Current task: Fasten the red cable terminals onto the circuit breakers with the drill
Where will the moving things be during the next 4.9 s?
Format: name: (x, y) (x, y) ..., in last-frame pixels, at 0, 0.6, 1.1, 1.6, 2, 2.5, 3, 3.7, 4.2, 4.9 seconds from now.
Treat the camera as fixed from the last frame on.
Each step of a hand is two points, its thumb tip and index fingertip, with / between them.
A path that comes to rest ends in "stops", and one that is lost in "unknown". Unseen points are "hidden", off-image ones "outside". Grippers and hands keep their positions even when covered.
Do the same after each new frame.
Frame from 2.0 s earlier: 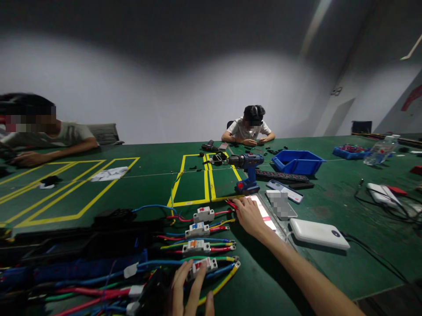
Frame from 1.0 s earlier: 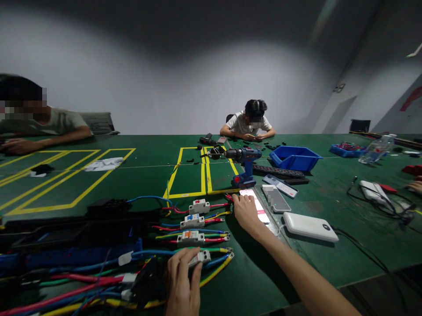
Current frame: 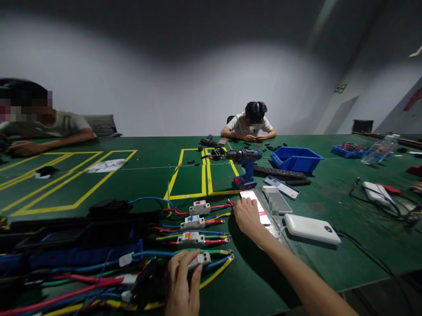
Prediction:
short red cable with metal terminals: (231, 203) (226, 203) (224, 246) (221, 248) (221, 252) (218, 252) (220, 252) (218, 253) (219, 253) (218, 256)
right hand: (238, 207)/(238, 208) (228, 208)/(230, 210) (228, 255)/(227, 242) (226, 257)/(226, 243) (225, 264)/(225, 246) (224, 258)/(224, 246) (223, 243)/(221, 240) (227, 259)/(225, 250) (229, 265)/(226, 252) (224, 267)/(222, 256)

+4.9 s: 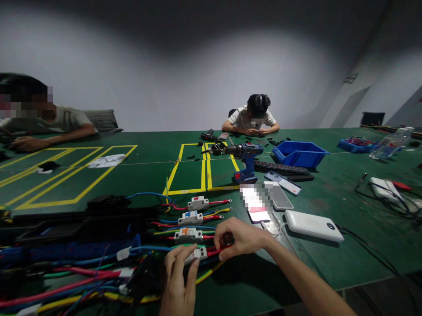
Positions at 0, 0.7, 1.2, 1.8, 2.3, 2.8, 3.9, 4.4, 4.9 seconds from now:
left hand: (193, 262)/(193, 246) (198, 260)/(200, 243) (208, 256)/(203, 236) stops
right hand: (221, 263)/(219, 252) (218, 258)/(216, 248) (234, 255)/(230, 243) (231, 252)/(228, 245) (235, 254)/(229, 247) (240, 261)/(225, 243) (236, 249)/(222, 240) (235, 247)/(222, 240) (234, 205)/(229, 199)

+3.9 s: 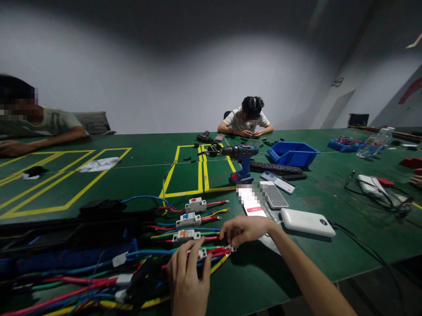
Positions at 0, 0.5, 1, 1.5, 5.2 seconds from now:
blue cordless drill: (244, 160) (244, 160) (244, 160) (244, 160) (246, 178)
left hand: (208, 253)/(204, 237) (208, 253)/(203, 238) (207, 255)/(202, 239) (209, 256)/(202, 239) (204, 254)/(194, 238)
right hand: (234, 248)/(221, 240) (234, 246)/(221, 240) (232, 205)/(227, 199) (254, 152)/(251, 136) (238, 166)/(242, 159)

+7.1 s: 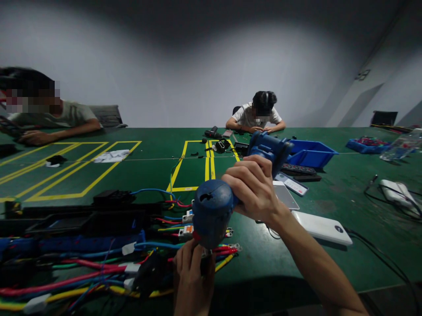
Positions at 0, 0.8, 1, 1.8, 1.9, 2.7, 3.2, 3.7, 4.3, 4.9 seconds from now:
left hand: (208, 253)/(207, 245) (207, 253)/(208, 245) (208, 253)/(208, 245) (208, 252)/(199, 236) (207, 252)/(198, 236) (205, 252)/(194, 232) stops

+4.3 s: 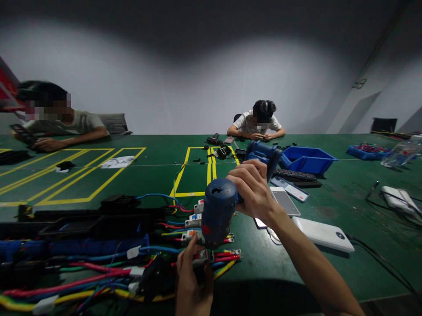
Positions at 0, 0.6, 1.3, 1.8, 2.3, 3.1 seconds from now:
left hand: (205, 259)/(195, 237) (206, 261)/(196, 237) (205, 259)/(195, 237) (204, 261)/(197, 238) (204, 263)/(210, 248) (204, 263)/(206, 243)

